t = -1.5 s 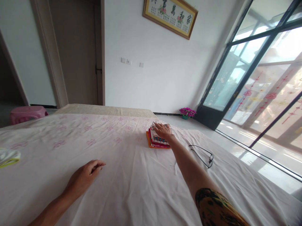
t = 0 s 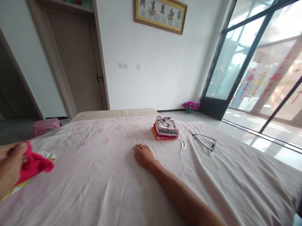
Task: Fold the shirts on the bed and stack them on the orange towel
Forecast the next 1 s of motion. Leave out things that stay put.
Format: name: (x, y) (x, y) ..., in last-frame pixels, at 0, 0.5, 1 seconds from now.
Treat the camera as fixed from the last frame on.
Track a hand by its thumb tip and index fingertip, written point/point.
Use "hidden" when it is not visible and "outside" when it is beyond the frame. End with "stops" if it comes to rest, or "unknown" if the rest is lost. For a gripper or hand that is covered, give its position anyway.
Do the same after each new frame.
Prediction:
hot pink shirt: (74, 171) (109, 161) (110, 161)
right hand: (135, 154)/(133, 149) (146, 147)/(141, 143) (165, 117)/(163, 118)

